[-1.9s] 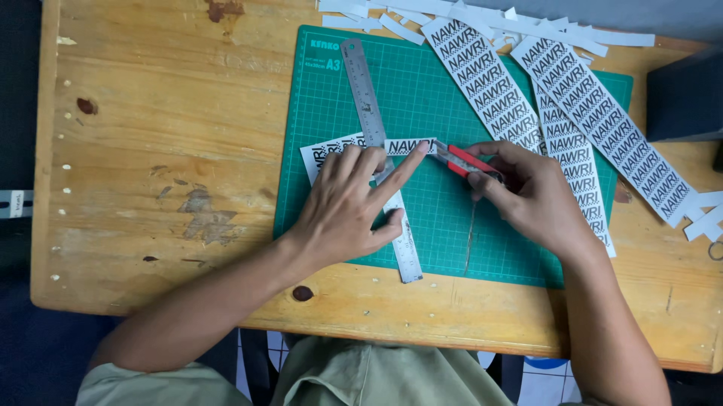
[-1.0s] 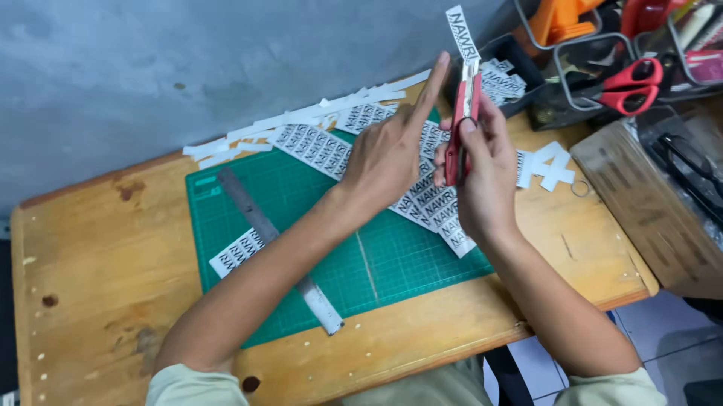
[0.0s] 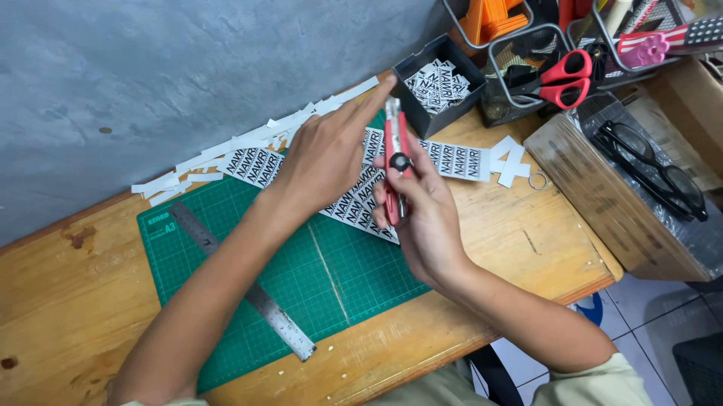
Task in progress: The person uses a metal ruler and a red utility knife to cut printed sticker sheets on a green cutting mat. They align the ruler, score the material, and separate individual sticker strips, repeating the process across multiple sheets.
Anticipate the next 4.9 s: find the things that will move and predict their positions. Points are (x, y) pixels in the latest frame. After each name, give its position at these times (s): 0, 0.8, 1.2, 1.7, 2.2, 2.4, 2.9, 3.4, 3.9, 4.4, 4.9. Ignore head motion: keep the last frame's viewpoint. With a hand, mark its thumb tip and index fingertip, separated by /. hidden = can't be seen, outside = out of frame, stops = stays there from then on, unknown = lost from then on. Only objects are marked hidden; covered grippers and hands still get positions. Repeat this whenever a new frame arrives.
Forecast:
red utility knife: (396, 160) (295, 236) (275, 235) (279, 237) (280, 241) stops
metal ruler: (242, 281) (242, 281) (242, 281) (240, 271) stops
short printed sticker sheet: hidden (177, 313) (211, 282) (205, 278) stops
left hand: (349, 142)/(389, 77) (216, 315)/(179, 278) (241, 288)/(204, 250) (267, 297)/(216, 245) (265, 287)/(209, 245) stops
right hand: (388, 174)/(400, 126) (298, 252)/(286, 219) (276, 252)/(266, 217) (284, 260)/(276, 221) (281, 262)/(276, 223) stops

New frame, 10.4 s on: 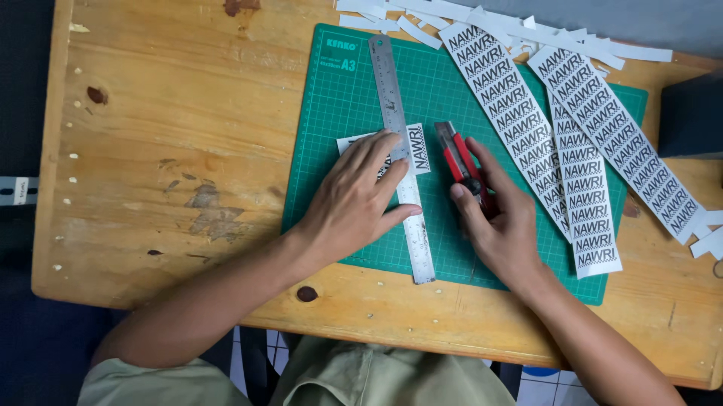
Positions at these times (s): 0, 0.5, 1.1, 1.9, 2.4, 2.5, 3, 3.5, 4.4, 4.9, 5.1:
red utility knife: (462, 167) (430, 155) (418, 141) (440, 209) (496, 157) (492, 159) (485, 177) (488, 188) outside (709, 167) (656, 158)
short printed sticker sheet: (384, 156) (381, 154) (380, 154) (369, 152) stops
single NAWRI sticker: hidden hidden hidden hidden (374, 30) (379, 32) (438, 139) (448, 150) outside hidden hidden
left hand: (422, 209)/(404, 167) (413, 208)/(398, 168) (412, 205)/(400, 169) (419, 207)/(399, 176) (430, 157)/(408, 70) (421, 148)/(398, 54) (436, 203)/(449, 146) (436, 204)/(449, 153) (644, 136)/outside (674, 95)/outside (582, 103)/(670, 56)
right hand: (456, 188)/(468, 141) (427, 181)/(436, 136) (429, 174)/(423, 128) (453, 240)/(439, 186) (492, 175)/(493, 135) (487, 176)/(491, 134) (480, 192)/(480, 154) (480, 200)/(475, 161) (719, 160)/outside (705, 169)/outside (646, 169)/(681, 128)

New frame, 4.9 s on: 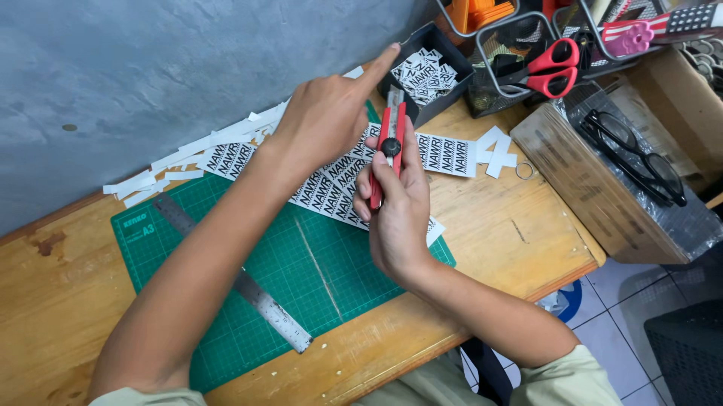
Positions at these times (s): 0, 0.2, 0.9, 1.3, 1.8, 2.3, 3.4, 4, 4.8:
red utility knife: (390, 144) (351, 164) (278, 241) (276, 240) (275, 245) (273, 246) (269, 248) (269, 248) (268, 255)
metal ruler: (233, 272) (233, 272) (233, 272) (234, 266) (232, 275) (231, 288) (228, 277) stops
short printed sticker sheet: (209, 279) (209, 279) (215, 284) (221, 279) (221, 273) stops
left hand: (351, 108)/(394, 46) (280, 164)/(290, 110) (239, 289)/(187, 243) (249, 290)/(193, 248) (248, 301)/(188, 259) (257, 308)/(182, 265) (249, 297)/(179, 256) (251, 298)/(181, 256) (257, 302)/(206, 280)
right hand: (375, 155)/(404, 114) (341, 180)/(357, 132) (283, 260)/(267, 214) (283, 262)/(267, 217) (283, 267)/(265, 222) (277, 269)/(266, 220) (276, 270)/(264, 223) (276, 270)/(264, 223) (267, 275)/(263, 243)

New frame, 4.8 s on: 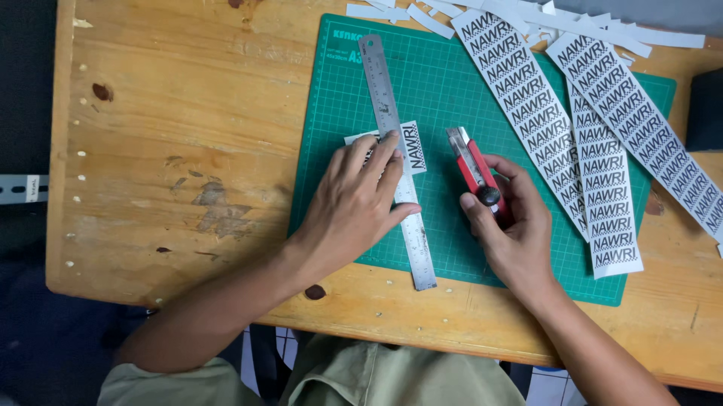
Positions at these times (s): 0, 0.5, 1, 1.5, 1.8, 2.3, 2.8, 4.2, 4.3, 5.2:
red utility knife: (479, 176) (425, 153) (418, 150) (410, 149) (413, 160) (426, 204) (476, 175) outside outside (611, 173)
short printed sticker sheet: (386, 153) (377, 156) (374, 155) (370, 150) (371, 150) (364, 153) (366, 152) (435, 162) (435, 162) (391, 166)
single NAWRI sticker: hidden hidden hidden hidden hidden (415, 146) (415, 146) outside outside hidden
left hand: (419, 209)/(399, 156) (411, 216)/(394, 158) (409, 216)/(391, 163) (411, 214)/(396, 146) (403, 205)/(397, 143) (413, 215)/(397, 155) (419, 217)/(405, 146) (699, 149)/outside (703, 150)/outside (383, 144)/(423, 99)
right hand: (466, 196)/(478, 160) (430, 182)/(429, 130) (431, 189)/(423, 131) (427, 193)/(417, 129) (434, 211)/(420, 145) (446, 247)/(430, 187) (476, 196)/(466, 152) outside outside (581, 199)/(653, 139)

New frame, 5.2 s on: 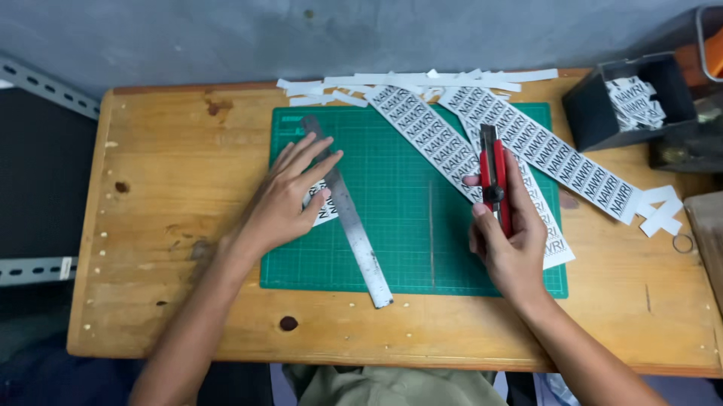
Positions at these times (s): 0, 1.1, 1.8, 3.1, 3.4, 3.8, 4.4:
red utility knife: (494, 180) (396, 179) stops
left hand: (324, 191)/(344, 153) (356, 240)/(316, 168) stops
right hand: (479, 205)/(513, 150) (388, 200)/(405, 152) stops

